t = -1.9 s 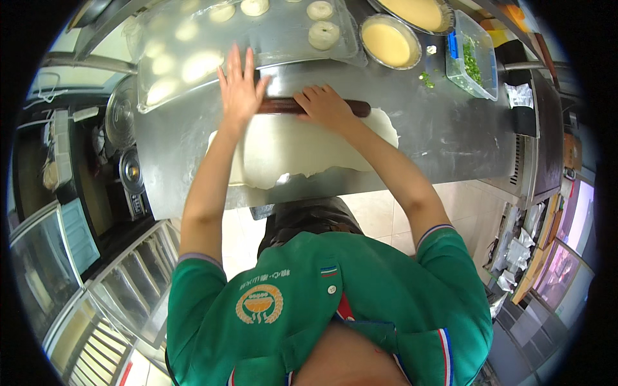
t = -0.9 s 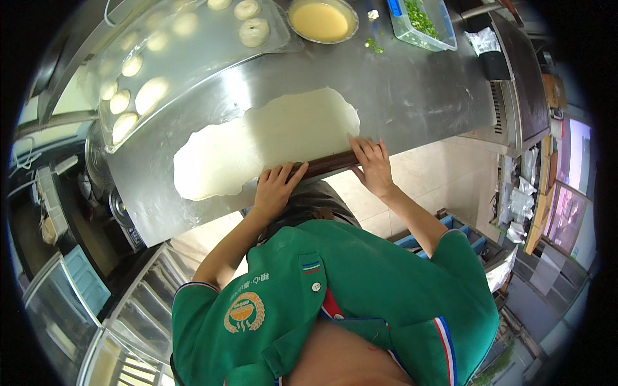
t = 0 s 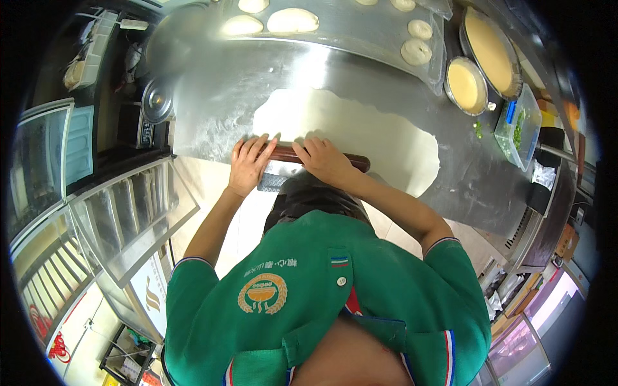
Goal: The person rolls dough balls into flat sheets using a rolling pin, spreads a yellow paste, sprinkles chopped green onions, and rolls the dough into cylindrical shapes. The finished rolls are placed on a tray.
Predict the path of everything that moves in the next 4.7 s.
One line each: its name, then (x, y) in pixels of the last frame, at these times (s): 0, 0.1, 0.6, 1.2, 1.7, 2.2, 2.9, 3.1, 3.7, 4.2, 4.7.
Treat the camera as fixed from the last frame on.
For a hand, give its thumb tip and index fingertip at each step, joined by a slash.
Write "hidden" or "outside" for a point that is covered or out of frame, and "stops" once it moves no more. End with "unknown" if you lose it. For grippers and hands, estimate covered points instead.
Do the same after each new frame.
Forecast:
dark wooden rolling pin: (307, 155) (312, 141) (298, 141) (352, 75) (353, 61) stops
piece of white dough: (348, 133) (349, 133) (347, 136) (353, 140) (333, 133) (469, 169) (406, 146) (400, 145) (375, 137) (365, 137) (377, 138)
left hand: (272, 159)/(275, 134) (277, 144)/(279, 117) (273, 128)/(266, 97) (319, 79)/(334, 61) (349, 180)/(358, 136) (420, 154)/(422, 135) (354, 124)/(354, 98) (287, 112)/(276, 83) (278, 125)/(266, 96) (247, 132)/(232, 110) (269, 120)/(248, 98)
right hand: (307, 157)/(301, 143) (310, 146)/(305, 130) (306, 153)/(299, 133) (429, 163)/(441, 166) (414, 161)/(406, 153) (537, 208)/(536, 194) (491, 201)/(495, 198) (489, 188)/(490, 187) (445, 85)/(447, 89) (289, 161)/(284, 122) (316, 159)/(316, 125)

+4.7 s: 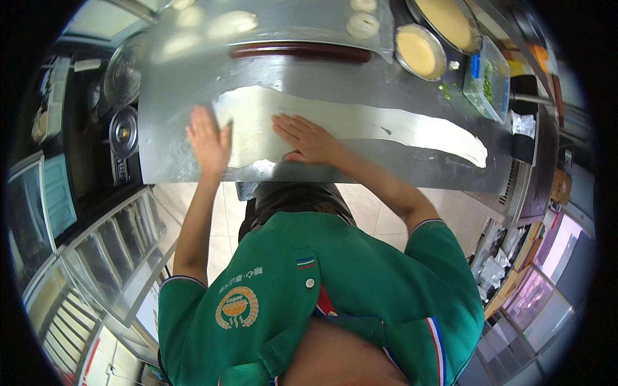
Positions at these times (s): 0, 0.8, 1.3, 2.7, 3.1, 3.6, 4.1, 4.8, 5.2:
piece of white dough: (343, 122) (364, 123) (390, 127) (349, 121) (356, 120) (368, 125) (385, 125) (395, 127) (390, 127)
left hand: (230, 127)/(205, 109) (256, 114)/(232, 94) (230, 117)/(212, 101) (259, 128)/(236, 101) (244, 116)/(226, 94) (237, 117)/(223, 95) (262, 121)/(250, 96) (381, 174)/(397, 147) (411, 150)/(421, 130)
right hand: (284, 156)/(277, 122) (359, 105)/(354, 98) (470, 158)/(483, 154) (329, 113)/(334, 88) (404, 77)/(408, 70) (334, 144)/(349, 109) (414, 147)/(429, 127) (428, 148)/(452, 136) (422, 147)/(440, 129)

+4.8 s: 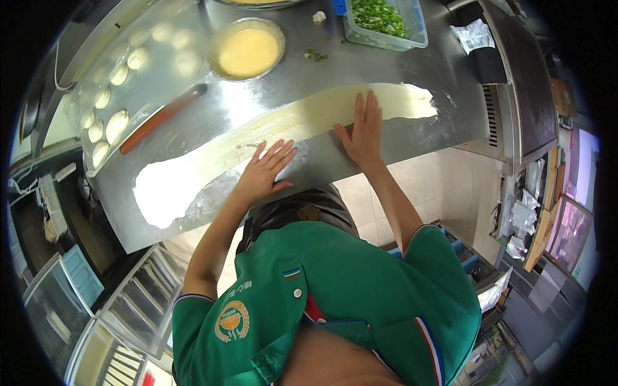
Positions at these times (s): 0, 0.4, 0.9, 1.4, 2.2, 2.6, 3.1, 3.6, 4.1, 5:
piece of white dough: (275, 127) (273, 130) (280, 126) (279, 130) (242, 145) (226, 153) (229, 152) (280, 125) (296, 115) (315, 102)
small clump of green onion bits: (315, 55) (315, 55) (312, 52) (290, 99) (290, 99) (290, 99) (290, 99) hidden hidden hidden
handful of chopped green onions: hidden hidden hidden hidden (386, 11) (251, 127) (242, 147) (276, 122) (212, 157) (212, 157)
left hand: (288, 180)/(289, 146) (311, 139)/(310, 113) (313, 115)/(311, 111) (179, 208)/(174, 208) (200, 179)/(175, 163) (162, 189)/(140, 189) (200, 197)/(168, 171) (247, 154)/(228, 114) (361, 126)/(369, 89) (403, 112)/(417, 95)
right hand: (333, 126)/(357, 96) (328, 128)/(340, 95) (317, 55)/(326, 31) (325, 66)/(323, 56) (376, 15)/(379, 7) (198, 152)/(192, 146) (213, 156)/(206, 149) (354, 98)/(363, 85) (405, 97)/(416, 90) (419, 112)/(422, 108)

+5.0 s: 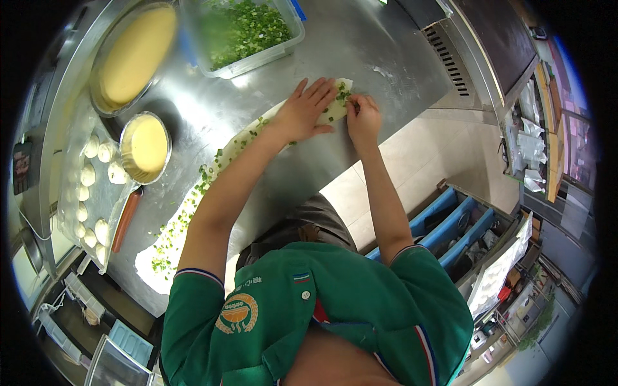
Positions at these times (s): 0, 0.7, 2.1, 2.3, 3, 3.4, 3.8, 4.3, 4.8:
piece of white dough: (232, 154) (212, 190) (189, 223) (185, 227) (170, 248) (166, 255) (161, 266) stops
left hand: (329, 115)/(335, 88) (265, 159)/(250, 121) (221, 203)/(186, 188) (246, 196)/(219, 166) (193, 238)/(168, 218) (189, 260)/(167, 242) (173, 258)/(150, 245) (178, 276)/(150, 257) (182, 276)/(148, 255)
right hand: (349, 104)/(351, 98) (321, 122)/(318, 108) (246, 162)/(243, 154) (233, 171)/(226, 155) (201, 218)/(189, 210) (184, 239)/(172, 223) (172, 265)/(159, 245) (173, 282)/(155, 264) (163, 267)/(150, 261)

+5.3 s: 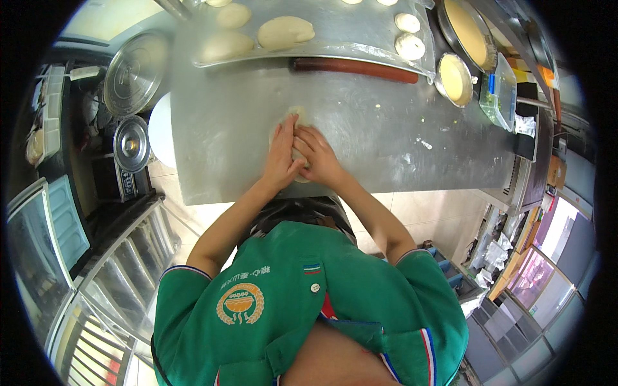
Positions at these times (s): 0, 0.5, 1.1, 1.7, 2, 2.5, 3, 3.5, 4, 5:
piece of white dough: (297, 145) (319, 141) (324, 130) (318, 138) (318, 139) (316, 138) (304, 139) (302, 138) (286, 144) (322, 131)
left hand: (308, 159)/(289, 115) (336, 168)/(330, 118) (331, 157)/(343, 109) (305, 155)/(289, 114) (302, 161)/(290, 121) (328, 156)/(326, 117) (289, 169)/(281, 128) (299, 161)/(289, 120) (276, 163)/(267, 123) (290, 141)/(305, 119)
right hand: (295, 162)/(292, 137) (378, 142)/(384, 136) (480, 110)/(485, 108) (467, 110)/(464, 108) (321, 141)/(321, 132) (335, 143)/(338, 134) (304, 151)/(325, 125) (304, 149)/(310, 125) (289, 162)/(287, 134) (345, 143)/(345, 124)

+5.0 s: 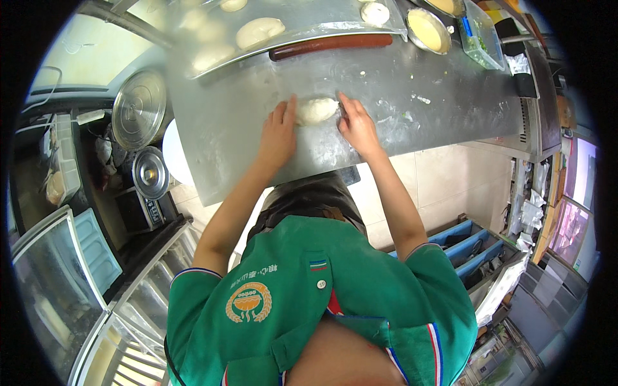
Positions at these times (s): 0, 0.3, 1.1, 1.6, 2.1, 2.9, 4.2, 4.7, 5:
piece of white dough: (317, 110) (311, 114) (309, 122) (294, 118) (297, 125) (291, 121) (341, 98) (347, 51) (331, 11)
left hand: (289, 127)/(297, 103) (283, 122)/(283, 115) (304, 125)/(305, 115) (293, 126)/(284, 119) (283, 120)/(289, 104) (304, 117)/(289, 111) (318, 115)/(322, 96) (300, 111)/(298, 99) (295, 101)/(286, 81)
right hand: (343, 117)/(338, 99) (335, 116)/(333, 108) (321, 120)/(316, 118) (300, 125)/(302, 124) (362, 102)/(361, 96) (371, 77)/(370, 72) (340, 119)/(342, 99) (333, 44)/(339, 41) (311, 30)/(314, 13)

